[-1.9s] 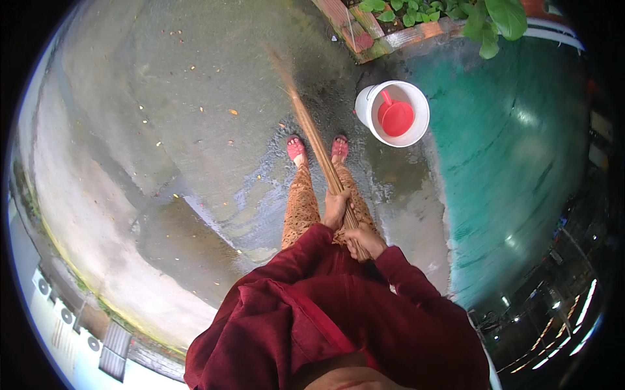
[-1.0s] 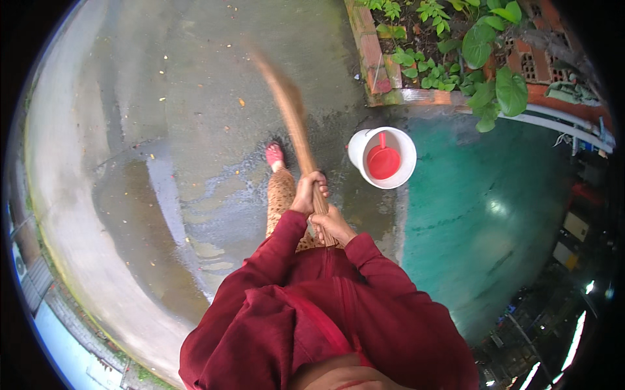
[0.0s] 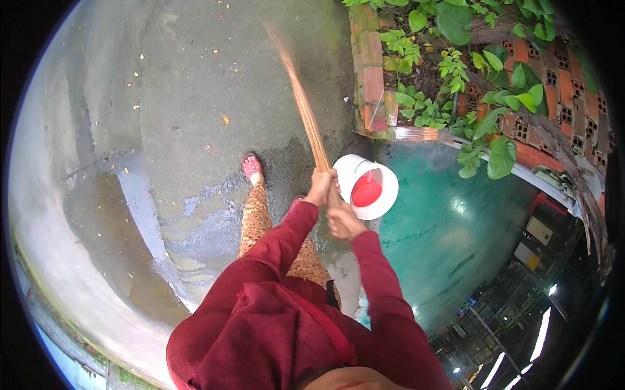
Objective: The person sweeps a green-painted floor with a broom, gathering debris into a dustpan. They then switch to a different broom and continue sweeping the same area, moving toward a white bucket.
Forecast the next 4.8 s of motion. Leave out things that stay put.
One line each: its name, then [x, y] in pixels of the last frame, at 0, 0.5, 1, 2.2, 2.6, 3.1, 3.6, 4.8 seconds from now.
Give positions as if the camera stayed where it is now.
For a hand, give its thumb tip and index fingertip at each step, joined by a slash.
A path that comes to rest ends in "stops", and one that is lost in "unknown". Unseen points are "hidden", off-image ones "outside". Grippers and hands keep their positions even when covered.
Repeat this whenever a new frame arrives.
straw stick broom: [311, 129] [324, 135] [267, 154] [178, 96] [248, 29] [246, 9] outside outside
left hand: [338, 174]/[334, 172] [340, 174]/[338, 174] [280, 187]/[279, 189] [201, 115]/[204, 117] [285, 81]/[276, 81] [233, 36]/[236, 38] [188, 8]/[181, 11] outside
right hand: [331, 212]/[332, 208] [320, 200]/[321, 203] [267, 221]/[269, 225] [199, 141]/[203, 139] [271, 113]/[270, 111] [201, 46]/[202, 48] [169, 21]/[170, 21] outside

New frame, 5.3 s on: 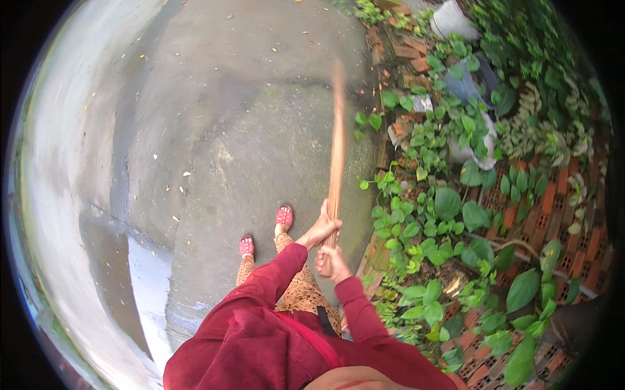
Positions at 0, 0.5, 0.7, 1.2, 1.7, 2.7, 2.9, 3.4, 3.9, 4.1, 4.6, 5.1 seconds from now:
straw stick broom: [336, 168] [204, 192] [168, 237] [209, 353] [142, 236] [200, 345] [158, 323] [189, 362] [172, 346] [135, 328] [194, 379] [166, 358]
left hand: [339, 223]/[324, 200] [242, 226]/[232, 215] [210, 254]/[208, 251] [221, 339]/[224, 339] [163, 238]/[165, 238] [195, 329]/[199, 327] [162, 312]/[171, 310] [190, 355]/[197, 355] [165, 333]/[173, 334] [137, 323]/[143, 319] [185, 366]/[186, 365] [161, 351]/[169, 349]
right hand: [321, 245]/[322, 246] [239, 253]/[243, 254] [224, 285]/[226, 283] [220, 353]/[222, 352] [167, 263]/[170, 264] [196, 339]/[196, 338] [166, 332]/[166, 331] [200, 364]/[199, 364] [165, 345]/[164, 343] [146, 337]/[145, 337] [184, 374]/[182, 372] [163, 365]/[162, 363]

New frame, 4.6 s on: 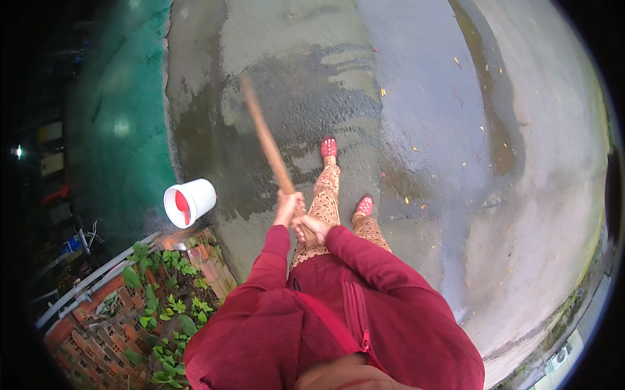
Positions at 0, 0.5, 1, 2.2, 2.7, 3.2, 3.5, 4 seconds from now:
straw stick broom: [274, 161] [352, 100] [302, 53] outside [198, 34] outside [197, 11] outside
left hand: [301, 194]/[299, 193] [361, 143]/[350, 133] [303, 92]/[295, 85] [292, 10]/[281, 17] [218, 33]/[218, 34] outside [212, 13]/[210, 19] outside
right hand: [292, 221]/[296, 222] [348, 148]/[349, 151] [281, 116]/[281, 118] [283, 24]/[286, 23] [209, 30]/[212, 28] outside [201, 15]/[204, 14] outside

